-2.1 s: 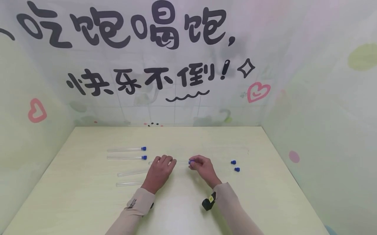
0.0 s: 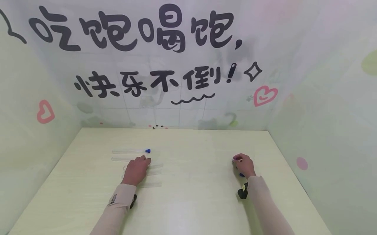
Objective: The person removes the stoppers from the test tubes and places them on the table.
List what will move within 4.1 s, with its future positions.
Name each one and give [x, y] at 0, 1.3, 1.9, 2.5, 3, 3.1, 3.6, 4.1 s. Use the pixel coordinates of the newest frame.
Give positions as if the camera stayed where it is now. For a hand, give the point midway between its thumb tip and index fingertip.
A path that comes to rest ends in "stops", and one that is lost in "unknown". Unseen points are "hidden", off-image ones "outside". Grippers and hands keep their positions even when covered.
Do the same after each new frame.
left hand: [144, 164] [140, 164] [142, 160] [144, 157] [135, 154] [132, 154] [129, 156] [128, 157]
right hand: [229, 159] [231, 159] [224, 153] [212, 152] [202, 152] [201, 151] [196, 151] [191, 152]

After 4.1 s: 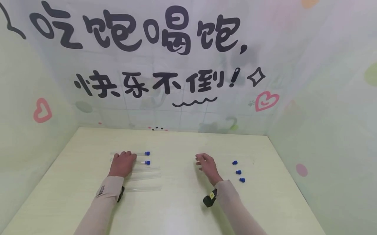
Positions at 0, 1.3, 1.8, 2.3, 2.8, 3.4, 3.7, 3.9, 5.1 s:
clear test tube: [128, 162] [171, 164] [172, 165] [172, 165] [173, 164] stops
blue stopper: [147, 163] [191, 165] [191, 166] [191, 167] [193, 164] stops
left hand: [128, 159] [169, 164] [171, 165] [169, 165] [171, 164] [171, 162] stops
right hand: [192, 155] [187, 160] [187, 164] [186, 165] [188, 164] [188, 163] stops

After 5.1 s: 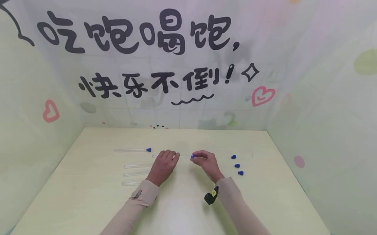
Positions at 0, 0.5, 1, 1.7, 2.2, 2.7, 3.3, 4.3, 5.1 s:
clear test tube: [172, 156] [172, 156] [168, 155] [158, 154] [151, 156] [144, 158] [143, 161] stops
blue stopper: [193, 157] [196, 157] [201, 155] [213, 151] [223, 147] [230, 149] [232, 153] stops
left hand: [170, 155] [169, 155] [164, 154] [156, 153] [148, 155] [143, 157] [141, 159] [143, 158] [144, 153]
right hand: [188, 156] [191, 156] [196, 154] [208, 149] [219, 146] [226, 148] [227, 151] [224, 146] [204, 149]

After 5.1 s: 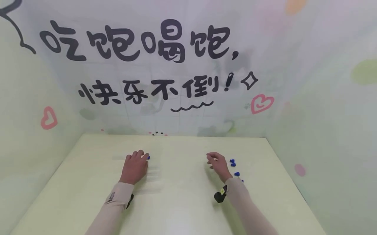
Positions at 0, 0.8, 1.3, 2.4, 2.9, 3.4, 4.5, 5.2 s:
clear test tube: [130, 157] [130, 157] [130, 156] [160, 152] [165, 157] stops
blue stopper: [148, 157] [148, 157] [147, 156] [180, 156] [186, 157] stops
left hand: [143, 159] [133, 152] [130, 156] [158, 153] [164, 156] stops
right hand: [203, 155] [192, 155] [191, 155] [183, 154] [181, 157] stops

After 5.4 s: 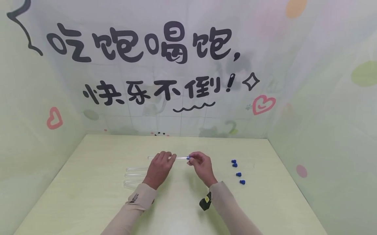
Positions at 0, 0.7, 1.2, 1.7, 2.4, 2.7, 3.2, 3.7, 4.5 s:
clear test tube: [168, 158] [168, 159] [166, 158] [168, 159] [169, 159] [157, 152] [148, 149] [148, 154] [146, 160]
blue stopper: [189, 158] [189, 159] [187, 162] [190, 164] [193, 161] [199, 156] [212, 152] [220, 152] [232, 155]
left hand: [166, 157] [166, 158] [164, 157] [166, 159] [164, 157] [155, 153] [150, 151] [148, 154] [145, 160]
right hand: [184, 158] [184, 159] [182, 161] [184, 163] [189, 160] [194, 157] [208, 152] [216, 151] [228, 155]

